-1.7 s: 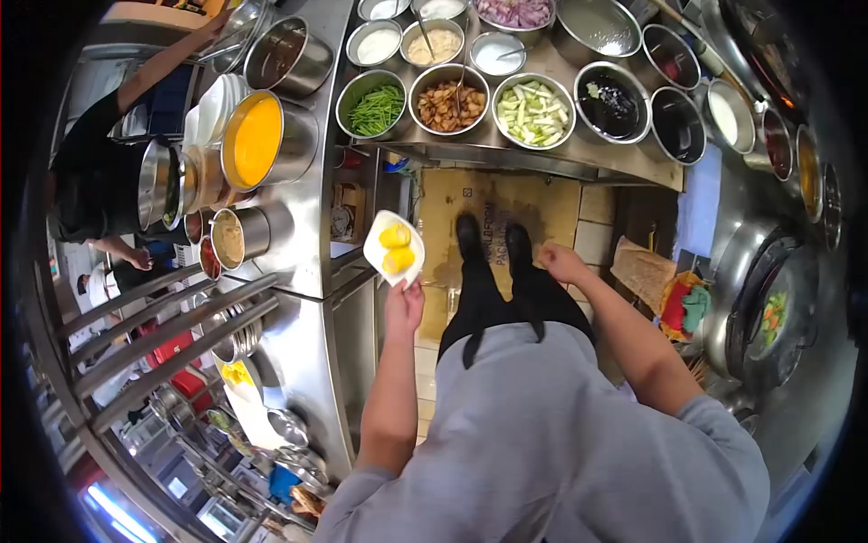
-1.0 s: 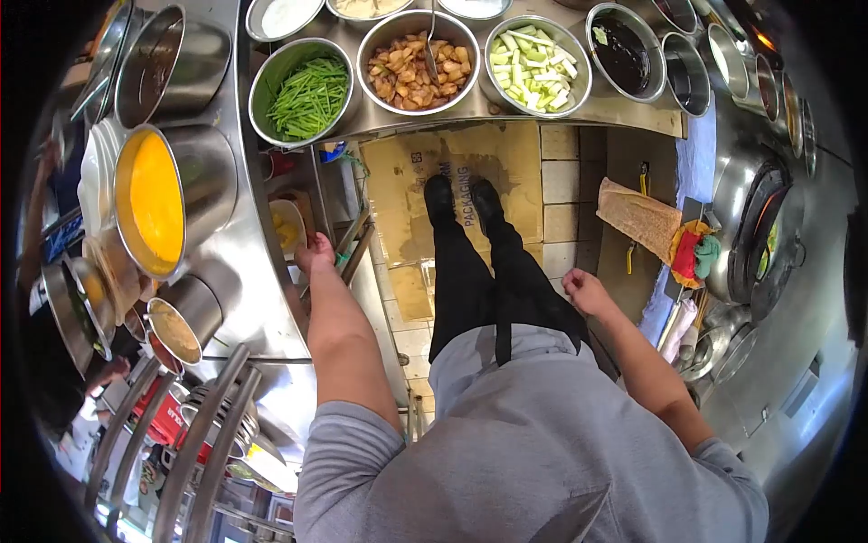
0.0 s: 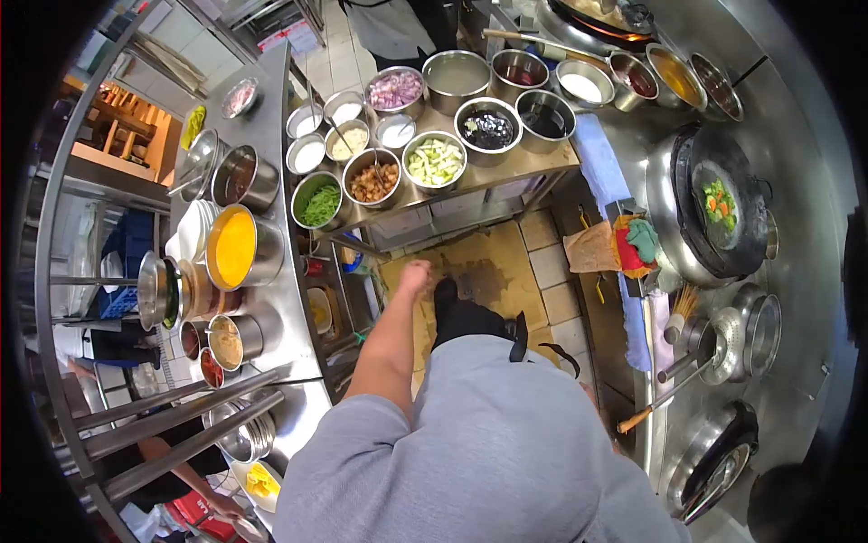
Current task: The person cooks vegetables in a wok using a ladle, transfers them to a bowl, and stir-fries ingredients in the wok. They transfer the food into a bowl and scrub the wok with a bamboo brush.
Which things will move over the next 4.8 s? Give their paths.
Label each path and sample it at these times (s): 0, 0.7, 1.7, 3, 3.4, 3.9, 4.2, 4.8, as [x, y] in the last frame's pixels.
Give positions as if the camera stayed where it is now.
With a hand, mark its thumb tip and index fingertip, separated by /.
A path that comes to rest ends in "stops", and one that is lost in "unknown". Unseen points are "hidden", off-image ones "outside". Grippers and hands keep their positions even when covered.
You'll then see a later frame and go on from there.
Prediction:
long steel ladle with wooden handle: [677, 387] [677, 387] [677, 387] [698, 377] [703, 248] [731, 267] [714, 252] [713, 251]
broccoli and carrot pieces: [719, 205] [719, 205] [719, 205] [719, 205] [732, 213] [731, 205] [726, 205] [737, 210]
left hand: [428, 263]/[430, 262] [326, 246]/[330, 245] [383, 275]/[392, 278] [472, 298]/[471, 299] [514, 249]/[514, 250] [523, 222]/[521, 221] [542, 244]/[539, 243] [523, 245]/[520, 245]
right hand: [570, 384]/[570, 387] [566, 369]/[565, 373] [537, 361]/[538, 366] [681, 406]/[681, 403] [702, 315]/[701, 309] [726, 300]/[728, 294] [717, 287]/[714, 285] [717, 296]/[716, 292]

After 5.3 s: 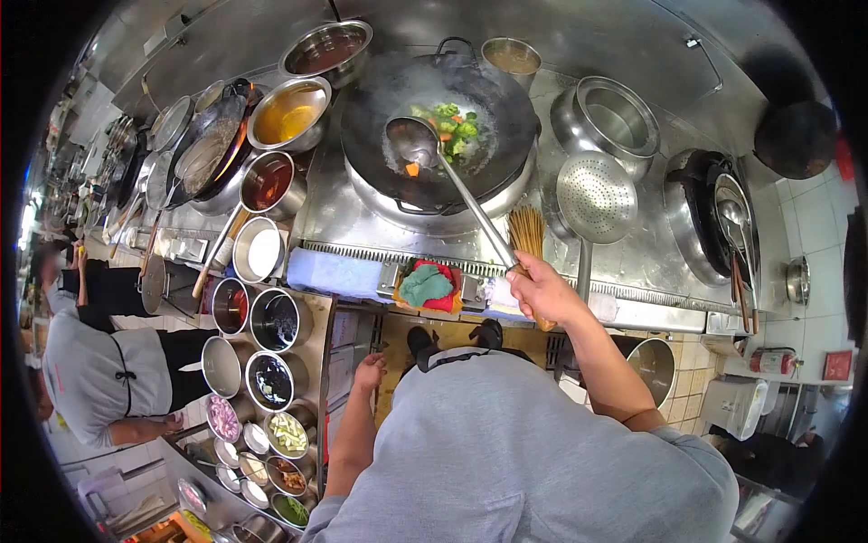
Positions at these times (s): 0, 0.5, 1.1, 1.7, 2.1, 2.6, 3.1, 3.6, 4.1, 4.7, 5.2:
long steel ladle with wooden handle: [468, 201] [456, 214] [461, 215] [588, 467] outside outside outside outside outside outside outside
orange carrot slice: [412, 170] [397, 179] [385, 171] [645, 428] outside outside outside outside stops
left hand: [383, 360]/[383, 355] [380, 369]/[378, 364] [386, 356]/[388, 353] [459, 307]/[460, 308] [472, 357]/[470, 357] [519, 443]/[520, 439] [549, 454]/[549, 450] [532, 441]/[531, 435] [529, 457]/[532, 452] [528, 470]/[528, 466] [529, 461]/[530, 456]
right hand: [509, 279]/[510, 257] [511, 301]/[502, 290] [523, 299]/[504, 291] [524, 519]/[531, 503] outside outside outside outside outside outside outside

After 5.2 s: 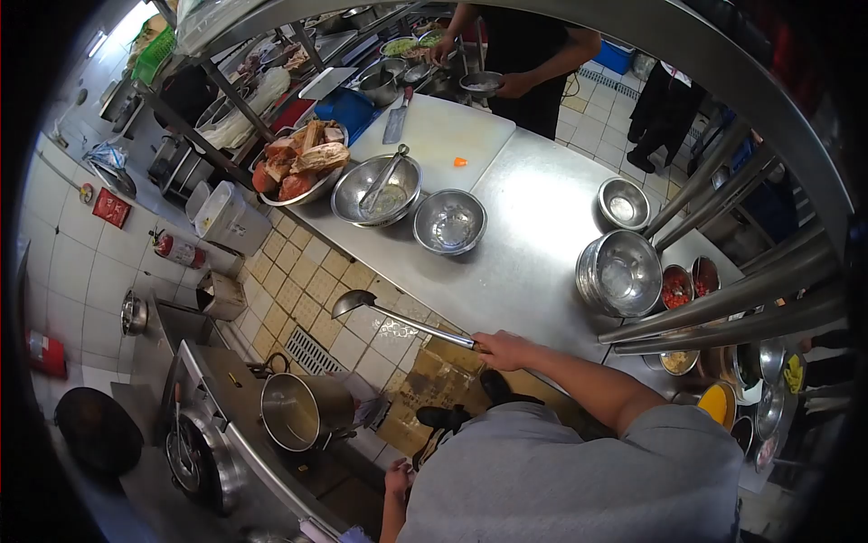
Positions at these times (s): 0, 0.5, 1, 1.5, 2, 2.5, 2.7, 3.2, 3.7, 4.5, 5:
long steel ladle with wooden handle: [411, 323] [410, 328] [393, 335] [282, 519] outside outside outside outside outside outside outside
left hand: [408, 465]/[406, 459] [422, 455]/[420, 449] [419, 474]/[422, 472] [471, 528]/[474, 523] outside outside outside/[481, 542] outside outside outside/[491, 540] [489, 542]/[490, 536]
right hand: [482, 357]/[476, 343] [482, 360]/[475, 344] [470, 351]/[455, 335] [349, 520]/[339, 505] outside outside outside outside outside outside outside

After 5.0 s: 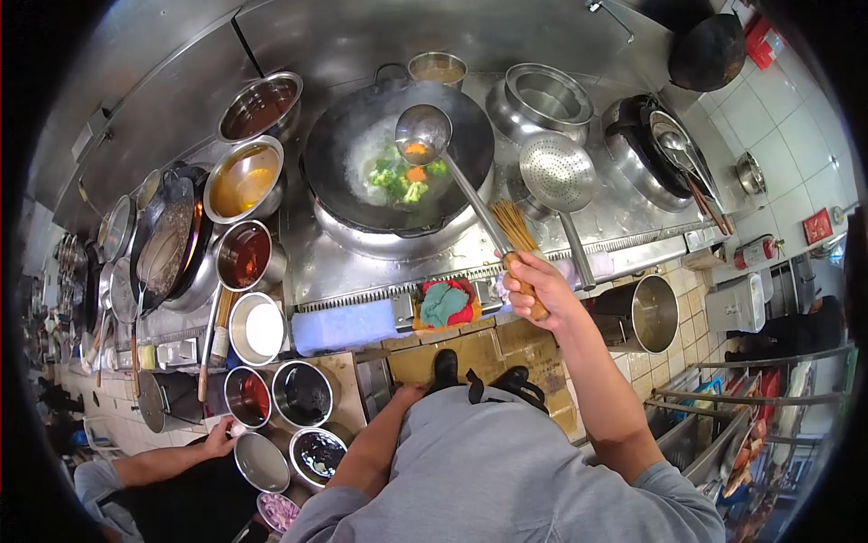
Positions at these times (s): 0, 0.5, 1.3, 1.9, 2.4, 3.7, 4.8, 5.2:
long steel ladle with wooden handle: [468, 194] [479, 241] [470, 250] [489, 201] [483, 246] [468, 222] [480, 222] [465, 239]
right hand: [516, 263]/[510, 262] [548, 324]/[533, 309] [544, 346]/[536, 313] [552, 332]/[540, 300] [576, 370]/[568, 327] [521, 302]/[509, 291] [520, 335]/[525, 308] [531, 329]/[529, 298]

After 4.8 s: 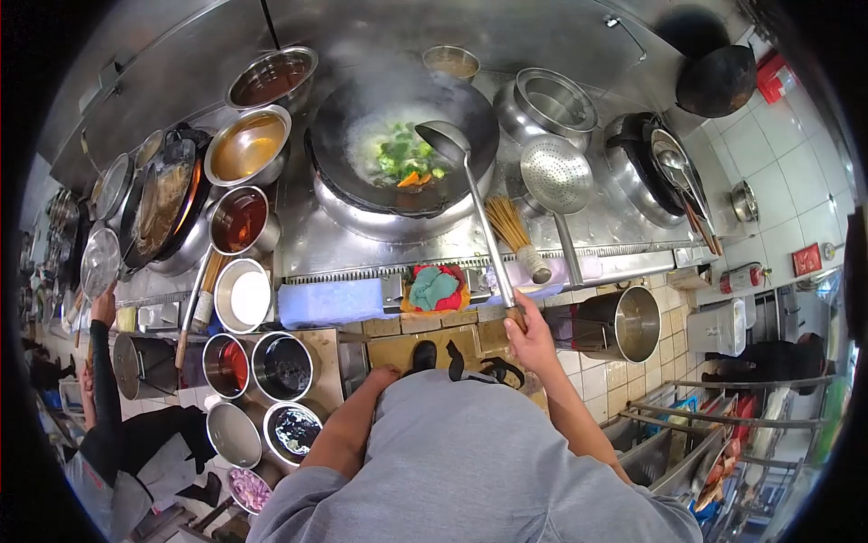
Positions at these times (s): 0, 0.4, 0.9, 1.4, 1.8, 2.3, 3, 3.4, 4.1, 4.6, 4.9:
long steel ladle with wooden handle: [479, 210] [463, 224] [596, 223] [587, 268] stops
left hand: [400, 375]/[398, 373] [396, 377]/[392, 374] [399, 378]/[397, 376] [441, 361]/[440, 356] [468, 362]/[469, 358] [542, 444]/[543, 441] [476, 423]/[476, 420] [512, 461]/[509, 453] [505, 452]/[506, 443] [501, 446]/[499, 440] [505, 422]/[498, 418]
right hand: [508, 324]/[515, 298] [520, 317]/[521, 287] [610, 302]/[618, 290] [583, 339]/[596, 332] [535, 469]/[528, 469] [621, 503]/[620, 496] outside outside outside outside outside

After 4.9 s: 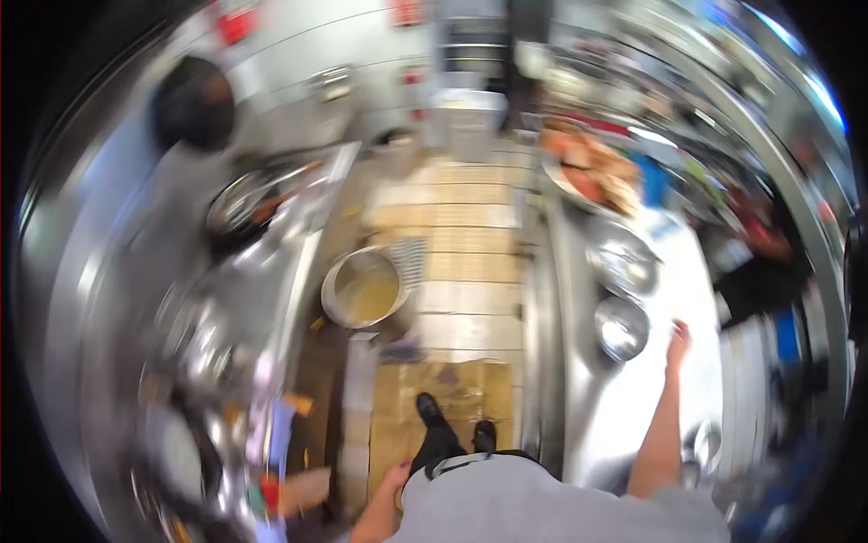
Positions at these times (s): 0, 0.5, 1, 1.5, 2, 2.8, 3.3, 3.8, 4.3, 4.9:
left hand: [410, 462]/[410, 461] [401, 378]/[400, 384] [430, 341]/[434, 341] [438, 368]/[434, 374] [433, 333]/[437, 335] [421, 360]/[424, 360] [441, 371]/[444, 370] [446, 364]/[446, 364] [439, 356]/[442, 354] [447, 361]/[448, 362]
right hand: [672, 334]/[673, 320] [598, 342]/[599, 347] [646, 371]/[638, 382] [672, 334]/[668, 331] [669, 326]/[667, 322] [668, 316]/[679, 312] [670, 310]/[673, 312] [681, 317]/[685, 318] [677, 310]/[686, 303] [669, 320]/[675, 312]

